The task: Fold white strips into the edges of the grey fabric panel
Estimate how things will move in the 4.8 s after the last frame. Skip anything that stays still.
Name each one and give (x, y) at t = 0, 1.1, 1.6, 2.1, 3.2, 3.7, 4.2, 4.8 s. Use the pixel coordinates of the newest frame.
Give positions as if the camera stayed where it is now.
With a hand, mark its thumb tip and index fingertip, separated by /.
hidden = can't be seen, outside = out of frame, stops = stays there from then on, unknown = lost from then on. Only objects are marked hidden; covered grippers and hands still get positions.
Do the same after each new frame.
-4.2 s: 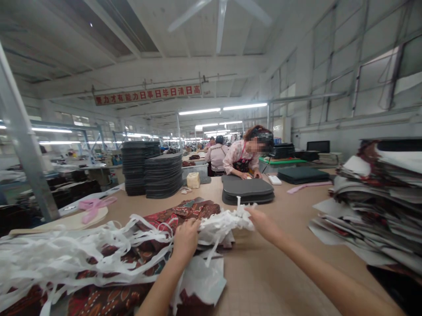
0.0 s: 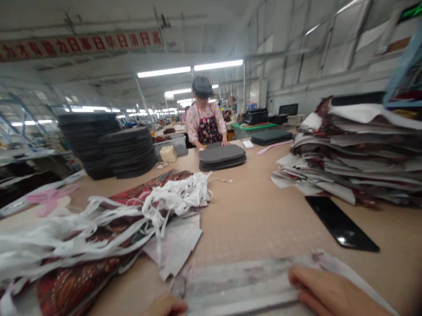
white strip: hidden (242, 305) (243, 303) (255, 298) (289, 293) (290, 291) (290, 288) (303, 279)

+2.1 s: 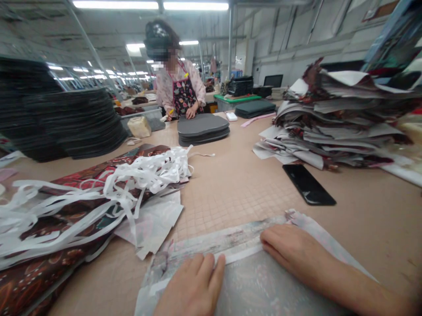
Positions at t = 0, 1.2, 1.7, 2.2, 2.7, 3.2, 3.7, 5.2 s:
grey fabric panel: (251, 281) (273, 268) (278, 264) (282, 261) (288, 258) (296, 260) (295, 263) (249, 270)
white strip: (234, 255) (263, 245) (264, 244) (264, 242) (275, 234) (284, 231) (292, 231) hidden
right hand: (268, 243)/(270, 251) (306, 229)/(300, 228) unknown

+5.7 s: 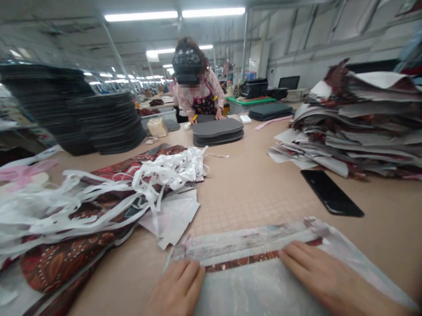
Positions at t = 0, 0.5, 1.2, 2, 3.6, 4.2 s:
grey fabric panel: (247, 279) (264, 266) (253, 252) (230, 281) (290, 263) (296, 269)
left hand: (198, 288)/(208, 271) (190, 291)/(196, 284) (172, 282)/(171, 273) (172, 286)/(176, 288) (284, 250)/(295, 246) (305, 242)/(320, 238)
right hand: (301, 274)/(276, 266) (211, 289)/(203, 285) (198, 271)/(193, 273) (183, 261)/(183, 270) (335, 238)/(321, 238) (326, 234)/(323, 235)

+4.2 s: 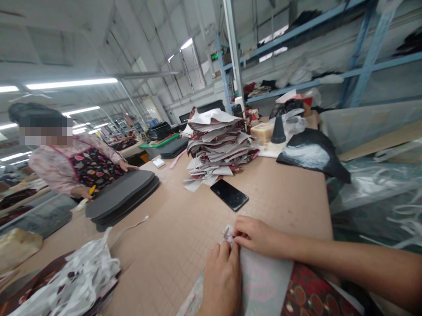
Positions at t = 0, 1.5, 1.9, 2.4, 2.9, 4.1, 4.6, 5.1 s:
grey fabric panel: (251, 283) outside (201, 315) (194, 298) (194, 298) outside outside outside
white strip: hidden hidden hidden (168, 187) (145, 252) outside outside outside
left hand: (232, 259)/(238, 244) outside outside outside (103, 299)/(108, 263) outside outside outside
right hand: (238, 238)/(236, 240) outside (97, 271)/(94, 271) (182, 146)/(180, 147) (117, 261)/(136, 267) unknown

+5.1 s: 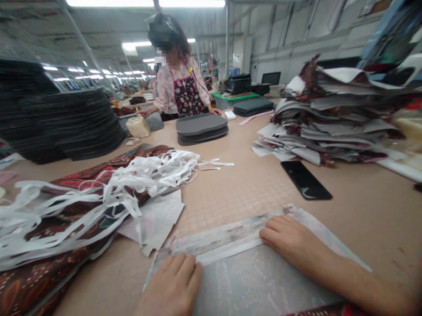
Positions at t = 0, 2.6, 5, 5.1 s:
grey fabric panel: (241, 268) (274, 252) (228, 251) (255, 246)
white strip: (229, 250) (275, 233) (219, 250) hidden
left hand: (183, 282)/(203, 268) (260, 241)/(268, 237) (195, 269)/(203, 259) (194, 275)/(203, 265)
right hand: (269, 237)/(270, 245) (320, 234)/(318, 232) (252, 254)/(241, 254) (230, 270)/(219, 264)

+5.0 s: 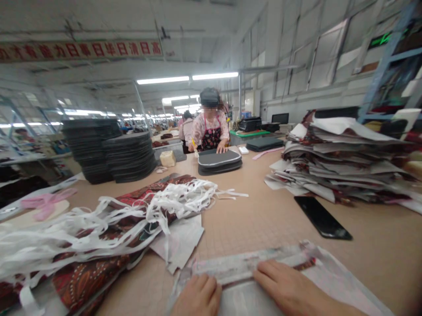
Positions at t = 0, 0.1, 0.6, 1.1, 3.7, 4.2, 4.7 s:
grey fabric panel: (244, 290) (272, 287) (241, 309) (233, 309) hidden hidden (241, 270)
left hand: (212, 298)/(220, 288) (211, 303)/(220, 293) (199, 303)/(204, 297) outside/(193, 308) unknown
right hand: (268, 286)/(257, 285) (247, 302)/(236, 293) (274, 284)/(259, 288) (256, 294)/(243, 298) unknown

